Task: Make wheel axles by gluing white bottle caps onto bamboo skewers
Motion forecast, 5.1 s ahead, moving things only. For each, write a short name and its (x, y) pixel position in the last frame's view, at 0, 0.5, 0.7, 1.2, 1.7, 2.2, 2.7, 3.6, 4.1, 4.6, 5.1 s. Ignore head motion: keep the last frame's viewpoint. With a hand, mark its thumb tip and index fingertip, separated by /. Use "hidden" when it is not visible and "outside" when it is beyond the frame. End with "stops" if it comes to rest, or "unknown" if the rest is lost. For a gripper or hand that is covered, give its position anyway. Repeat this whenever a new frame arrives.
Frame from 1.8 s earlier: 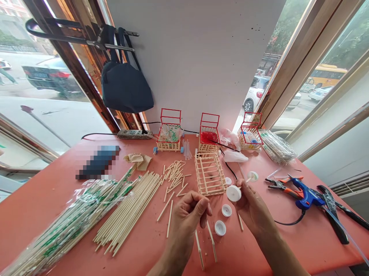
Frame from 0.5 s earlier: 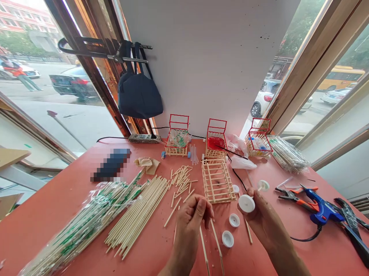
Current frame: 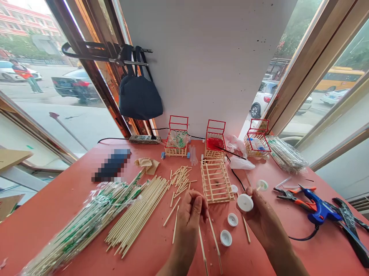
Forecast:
bamboo skewer axle with two white bottle cap wheels: (254, 193) (253, 191) (252, 192) (246, 195) (242, 199) (239, 201) stops
left hand: (202, 194)/(205, 206) (202, 195)/(203, 219) (200, 196)/(203, 204) (223, 211)/(220, 194) (225, 217)/(227, 202) (224, 215)/(221, 206) (225, 215)/(224, 202) (225, 215)/(224, 203) (225, 214)/(224, 206) stops
right hand: (253, 189)/(248, 193) (252, 188)/(247, 191) (250, 188)/(245, 192) (244, 191)/(238, 198) (238, 197)/(232, 206) (235, 197)/(229, 206) (237, 195)/(231, 206) (235, 195)/(229, 207) stops

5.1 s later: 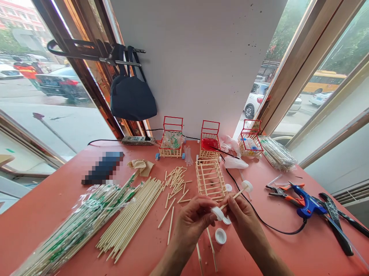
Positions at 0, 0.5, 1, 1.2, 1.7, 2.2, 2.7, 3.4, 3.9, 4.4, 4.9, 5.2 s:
left hand: (219, 213)/(218, 207) (218, 215)/(218, 207) (218, 215)/(218, 204) (216, 212)/(213, 211) (210, 213)/(217, 217) (225, 221)/(213, 201) (215, 215)/(215, 205) (214, 213)/(214, 200) (219, 214)/(208, 194) (217, 213)/(213, 198) (219, 214)/(210, 193) (220, 217)/(211, 193)

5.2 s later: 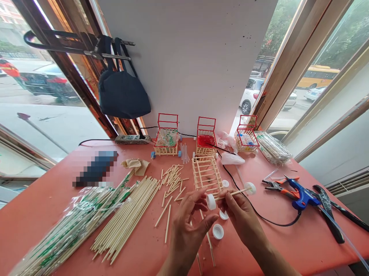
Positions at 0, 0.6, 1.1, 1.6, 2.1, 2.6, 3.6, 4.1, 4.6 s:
left hand: (216, 213)/(207, 189) (214, 209)/(205, 187) (215, 209)/(207, 188) (217, 209)/(209, 188) (198, 200)/(203, 192) (198, 201)/(201, 201) (207, 203)/(204, 191) (215, 209)/(209, 188) (211, 208)/(212, 194)

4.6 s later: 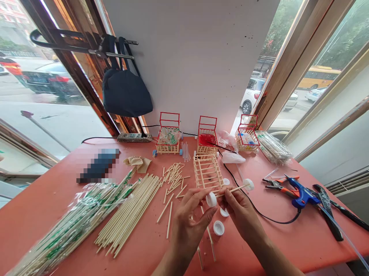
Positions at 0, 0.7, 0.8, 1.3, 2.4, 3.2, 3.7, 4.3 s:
left hand: (213, 204)/(214, 190) (212, 203)/(210, 188) (208, 198)/(208, 188) (207, 195)/(206, 186) (216, 206)/(210, 185) (210, 204)/(213, 193) (209, 204)/(212, 192) (212, 206)/(211, 188)

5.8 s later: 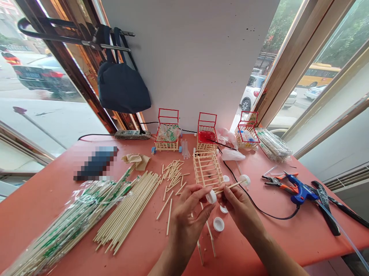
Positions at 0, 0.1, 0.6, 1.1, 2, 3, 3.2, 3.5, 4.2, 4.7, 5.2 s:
bamboo skewer axle with two white bottle cap wheels: (228, 188) (228, 188) (230, 187) (232, 186) (276, 174) (244, 171) (244, 170) (241, 169) (238, 174) stops
left hand: (209, 201)/(212, 190) (209, 201)/(212, 189) (198, 195)/(201, 185) (193, 189)/(197, 193) (178, 190)/(183, 184) (203, 163)/(210, 162) (219, 171)/(222, 160) (216, 184)/(224, 169) (218, 183)/(220, 175) (218, 187)/(222, 172) (215, 185)/(220, 175)
right hand: (224, 186)/(218, 194) (224, 186)/(219, 195) (226, 185)/(220, 191) (227, 183)/(220, 190) (274, 173)/(265, 172) (240, 168)/(232, 173) (238, 167)/(230, 172) (235, 168)/(227, 173) (231, 171)/(224, 179) stops

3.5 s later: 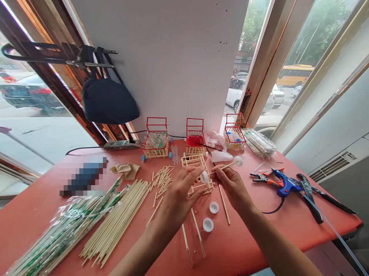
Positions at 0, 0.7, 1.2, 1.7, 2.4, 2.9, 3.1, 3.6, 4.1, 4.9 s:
bamboo skewer axle with two white bottle cap wheels: (222, 168) (219, 173) (219, 173) (218, 174) (217, 174) (217, 174) (218, 175) stops
left hand: (200, 184)/(206, 169) (201, 183)/(202, 175) (202, 187)/(204, 172) (199, 185)/(202, 175) (205, 188)/(201, 173) (205, 188)/(201, 173) (206, 188)/(201, 173) (182, 179)/(187, 185) (180, 177)/(187, 178) (190, 182)/(195, 176)
right hand: (216, 167)/(211, 173) (212, 170)/(208, 178) (213, 172)/(208, 178) (212, 173)/(207, 179) (212, 173)/(207, 178) (213, 173)/(208, 178) (213, 173)/(208, 178) stops

